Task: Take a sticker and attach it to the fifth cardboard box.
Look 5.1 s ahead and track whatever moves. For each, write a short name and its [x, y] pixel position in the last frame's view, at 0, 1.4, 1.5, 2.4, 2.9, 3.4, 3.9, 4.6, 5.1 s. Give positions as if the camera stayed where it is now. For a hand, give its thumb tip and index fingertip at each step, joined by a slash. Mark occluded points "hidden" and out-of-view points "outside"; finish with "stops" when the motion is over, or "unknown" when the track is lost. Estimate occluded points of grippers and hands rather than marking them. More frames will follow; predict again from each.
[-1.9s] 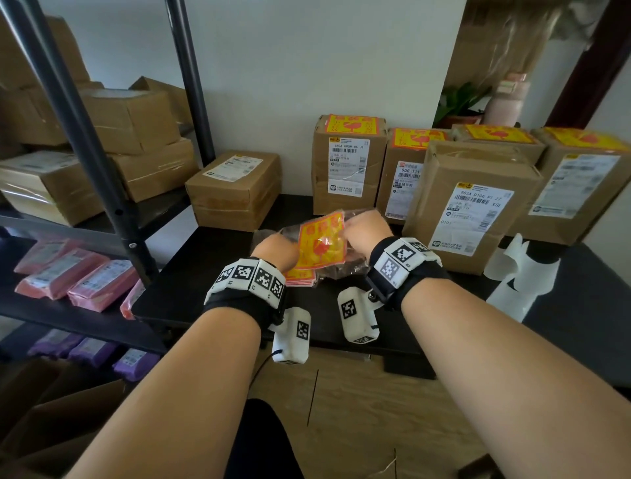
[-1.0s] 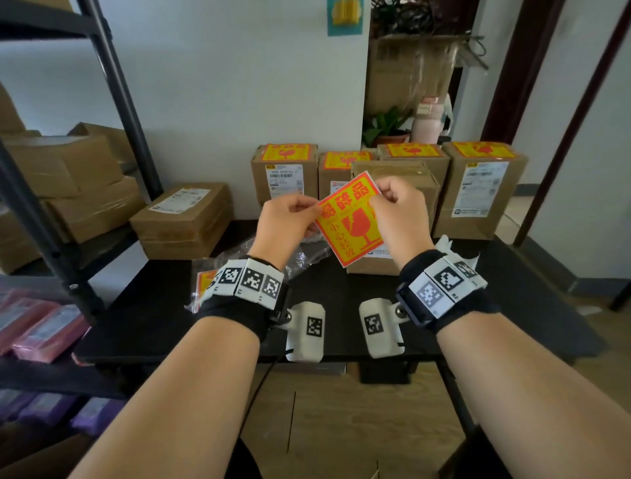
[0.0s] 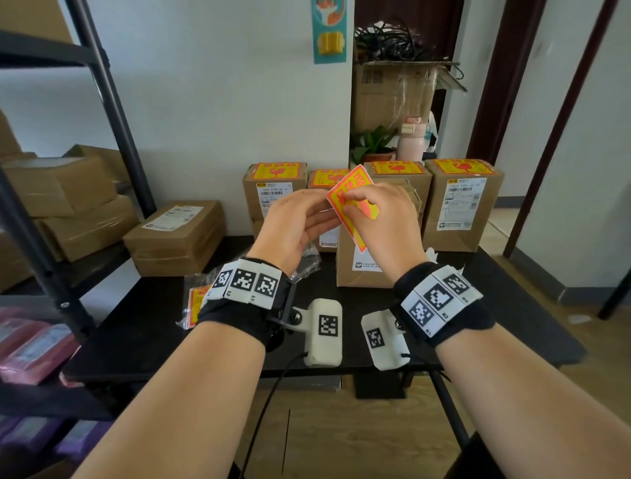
yellow and red fragile sticker: [355, 202] [375, 198] [375, 199] [375, 201] [371, 199] [370, 198] [366, 192] [345, 195] [355, 195]
left hand: [327, 197]/[336, 196] [350, 197]/[360, 200] [348, 198]/[354, 198] [350, 206]/[358, 208] [348, 206]/[352, 208] [344, 211]/[349, 206] [339, 210]/[338, 202] [350, 214]/[346, 209] [347, 213]/[353, 216]
right hand: [345, 203]/[342, 196] [360, 204]/[354, 199] [360, 205]/[356, 199] [358, 209]/[353, 205] [353, 213]/[347, 209] [354, 214]/[348, 211] [365, 222]/[367, 205] [368, 208]/[365, 194] [373, 206]/[373, 193]

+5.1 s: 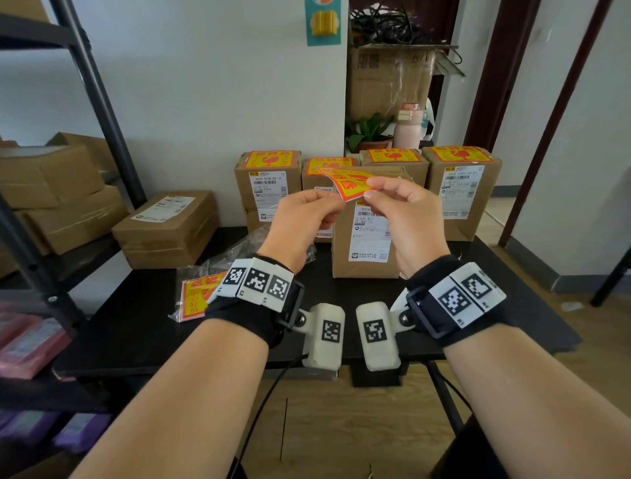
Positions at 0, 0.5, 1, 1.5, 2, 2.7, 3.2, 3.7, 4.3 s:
yellow and red fragile sticker: [350, 183] [352, 185] [353, 175] [369, 167] [374, 168] [380, 193] [395, 211] [394, 203] [382, 203]
white sticker backing paper: hidden hidden hidden hidden hidden [344, 195] [334, 250] [347, 293] [363, 284]
left hand: [341, 201]/[348, 204] [344, 196]/[352, 199] [342, 190]/[347, 207] [351, 191]/[356, 204] [356, 198]/[357, 206] [322, 204]/[317, 202] [303, 249]/[302, 250] [320, 283]/[333, 279] [346, 215]/[347, 207]
right hand: [368, 194]/[368, 180] [370, 195]/[370, 183] [365, 194]/[359, 188] [355, 199]/[351, 197] [361, 204]/[355, 201] [406, 185]/[401, 191] [440, 183]/[430, 189] [429, 182]/[422, 183] [409, 178]/[400, 181]

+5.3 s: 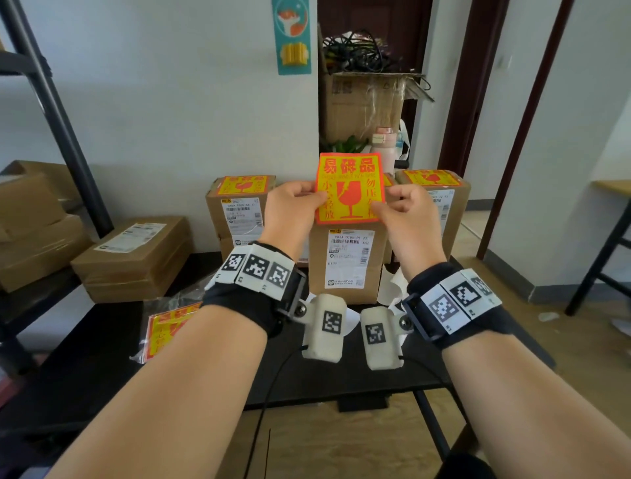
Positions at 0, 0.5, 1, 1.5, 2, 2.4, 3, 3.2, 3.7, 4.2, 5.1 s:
yellow and red fragile sticker: [350, 188] [349, 184] [346, 196] [348, 198] [350, 205] [347, 207] [348, 207] [348, 207] [346, 205] [343, 201] [501, 178]
tall cardboard box with shipping label: [348, 247] [348, 247] [348, 247] [348, 247] [348, 247] [348, 247] [348, 247] [348, 247] [347, 250] [343, 243] [495, 222]
left hand: [322, 190]/[323, 185] [334, 178]/[312, 171] [332, 191]/[311, 179] [331, 196]/[318, 180] [328, 200]/[318, 179] [328, 202]/[339, 193] [342, 202]/[330, 190] [342, 201]/[328, 188] [331, 205]/[309, 213] [328, 200]/[313, 220] [480, 183]/[467, 197]
right hand: [373, 195]/[389, 184] [369, 191]/[382, 178] [367, 201]/[374, 187] [367, 204]/[373, 188] [365, 208]/[372, 185] [368, 200]/[351, 196] [370, 201]/[362, 190] [369, 200]/[363, 190] [369, 201]/[377, 210] [366, 203]/[368, 217] [546, 182]/[536, 190]

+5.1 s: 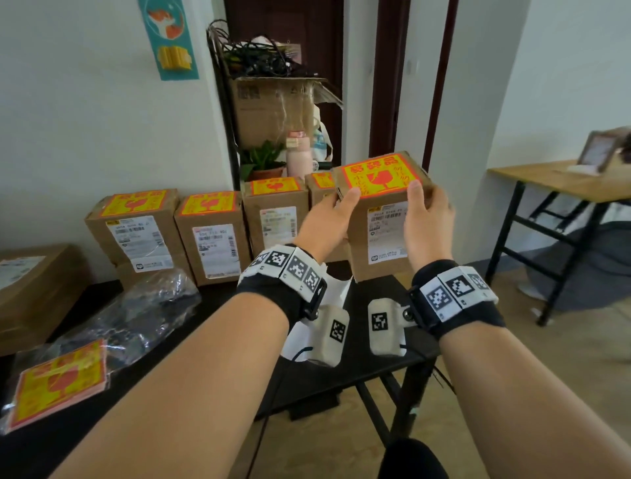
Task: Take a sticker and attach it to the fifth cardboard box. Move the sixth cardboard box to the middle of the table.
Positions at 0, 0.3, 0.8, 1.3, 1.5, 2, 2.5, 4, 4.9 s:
yellow and red fragile sticker: [381, 176] [391, 200] [358, 199] [341, 201] stops
tall cardboard box with shipping label: [385, 217] [389, 243] [357, 243] [341, 244] stops
yellow and red fragile sticker: hidden hidden hidden hidden hidden hidden hidden [56, 353] [42, 253]
clear plastic bag of stickers: [104, 346] [104, 346] [104, 346] [104, 346] [104, 346] [104, 346] [68, 356] outside outside
left hand: [359, 182]/[358, 196] [380, 202]/[375, 219] [345, 200]/[332, 218] [312, 192]/[302, 200] [274, 195]/[271, 196] [95, 270]/[108, 257] [42, 356]/[51, 357] outside outside
right hand: [414, 177]/[413, 185] [427, 204]/[422, 210] [385, 221]/[387, 217] [379, 204]/[396, 184] [351, 185]/[354, 163] [201, 243]/[193, 235] [151, 315]/[147, 307] [73, 335]/[78, 339] [56, 239]/[70, 244]

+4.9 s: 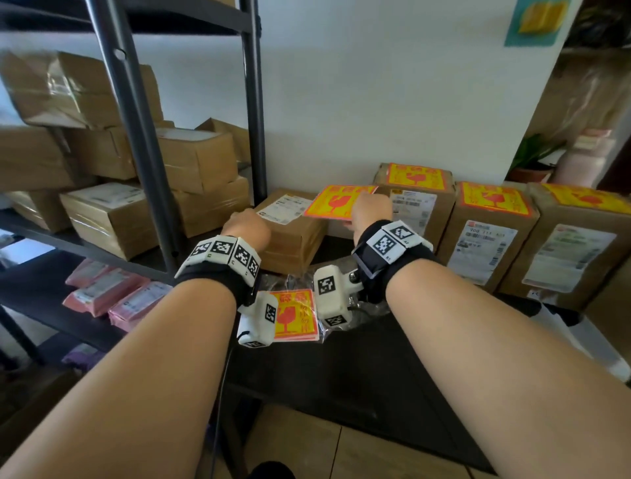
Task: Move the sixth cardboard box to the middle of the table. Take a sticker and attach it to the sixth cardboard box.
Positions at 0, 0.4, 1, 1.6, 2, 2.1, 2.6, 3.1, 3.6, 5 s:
small taped cardboard box with shipping label: [287, 229] [289, 229] [297, 186] [450, 155] [521, 226] [521, 238] [503, 275] [556, 300] stops
yellow and red fragile sticker: [339, 202] [305, 224] [318, 194] [480, 200] [542, 268] [542, 279] [524, 315] [601, 319] [556, 294] [551, 292]
left hand: [254, 230]/[253, 225] [252, 224]/[239, 220] [275, 186]/[250, 177] [402, 195]/[395, 174] [467, 247]/[466, 238] [475, 260]/[468, 249] [468, 289]/[455, 288] [514, 275]/[477, 245] [518, 308]/[517, 311] [530, 339]/[528, 330]
right hand: [357, 195]/[357, 202] [317, 232]/[320, 239] [341, 202]/[341, 209] [530, 193]/[513, 212] [600, 257]/[568, 260] [596, 274]/[565, 276] [576, 304]/[554, 297] outside outside/[628, 274] [579, 331]/[574, 312]

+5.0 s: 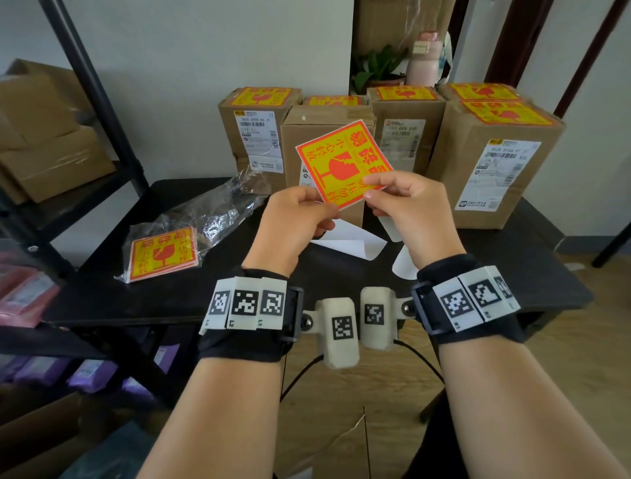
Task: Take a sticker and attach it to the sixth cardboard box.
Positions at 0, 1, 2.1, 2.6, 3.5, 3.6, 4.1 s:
yellow and red fragile sticker: [344, 165] [347, 173] [347, 170] [349, 175] [349, 213] [348, 215] [351, 220]
left hand: [335, 206]/[336, 201] [330, 203]/[328, 194] [334, 187]/[338, 193] [331, 192]/[338, 198] [348, 196]/[352, 201] stops
right hand: [367, 191]/[365, 178] [335, 196]/[331, 188] [338, 194]/[328, 187] [338, 198]/[330, 191] [356, 203]/[351, 201] stops

